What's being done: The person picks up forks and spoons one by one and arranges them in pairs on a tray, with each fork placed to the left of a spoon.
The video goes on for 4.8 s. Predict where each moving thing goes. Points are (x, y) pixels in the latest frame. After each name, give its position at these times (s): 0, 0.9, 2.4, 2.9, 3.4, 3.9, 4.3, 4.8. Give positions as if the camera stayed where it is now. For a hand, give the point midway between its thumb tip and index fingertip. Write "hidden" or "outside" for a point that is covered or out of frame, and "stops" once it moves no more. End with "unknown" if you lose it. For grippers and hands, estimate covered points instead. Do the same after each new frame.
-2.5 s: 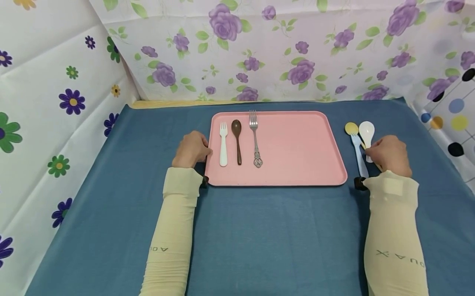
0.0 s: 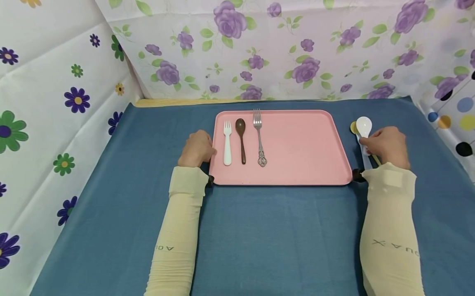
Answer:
white soup spoon: (364, 133) (351, 128) (325, 127) (316, 128) (308, 129) (301, 130) (294, 132) (291, 133)
right hand: (357, 144) (343, 141) (319, 138) (312, 140) (304, 142) (297, 143) (290, 145) (287, 145)

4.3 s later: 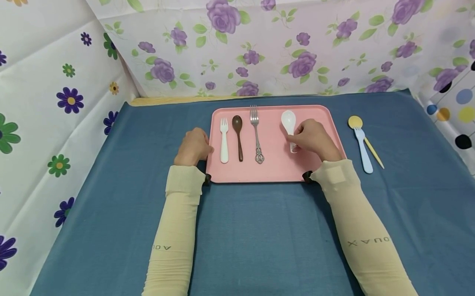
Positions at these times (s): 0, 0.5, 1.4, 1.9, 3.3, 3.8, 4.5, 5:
white soup spoon: (290, 128) (287, 130) (279, 132) (275, 134) stops
right hand: (287, 141) (284, 142) (276, 145) (274, 146) (274, 149) (273, 148) (272, 149) (278, 144)

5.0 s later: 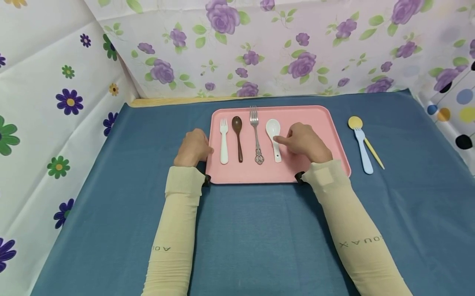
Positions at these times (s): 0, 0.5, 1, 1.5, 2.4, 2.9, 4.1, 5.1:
right hand: (278, 144) (293, 140) (305, 141) (322, 136) (348, 143) (357, 152) stops

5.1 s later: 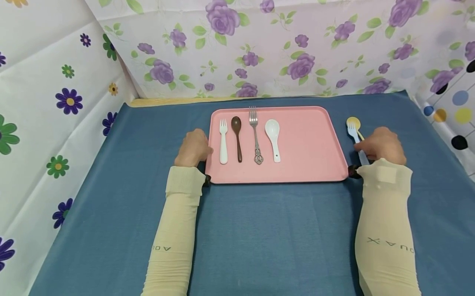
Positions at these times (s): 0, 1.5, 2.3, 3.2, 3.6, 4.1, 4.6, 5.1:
light blue plastic fork: (358, 146) (349, 138) (343, 137) (332, 135) (329, 135) (325, 135) (320, 135) (315, 136)
right hand: (355, 149) (342, 144) (336, 143) (325, 141) (322, 140) (319, 141) (315, 142) (311, 143)

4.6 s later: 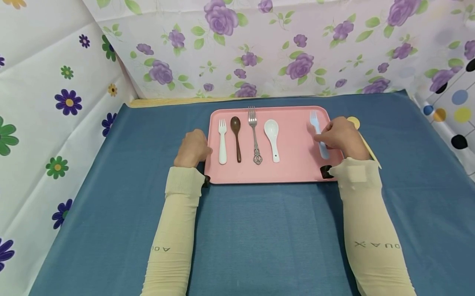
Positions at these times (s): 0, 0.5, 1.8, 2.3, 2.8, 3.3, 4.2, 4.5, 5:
light blue plastic fork: (319, 135) (314, 136) (304, 137) (299, 138) (298, 138) (296, 138) stops
right hand: (314, 142) (310, 142) (299, 143) (294, 144) (294, 144) (293, 143) stops

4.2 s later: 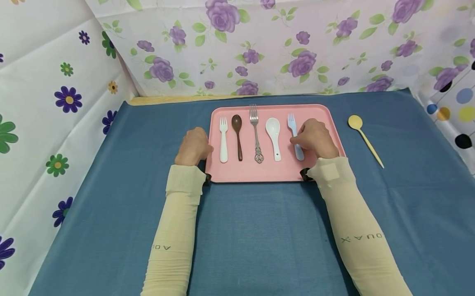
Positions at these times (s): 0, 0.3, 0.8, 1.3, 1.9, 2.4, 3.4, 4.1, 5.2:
right hand: (292, 142) (292, 142) (292, 142) (292, 142) (293, 146) (292, 144) (306, 134) (324, 132) (341, 137)

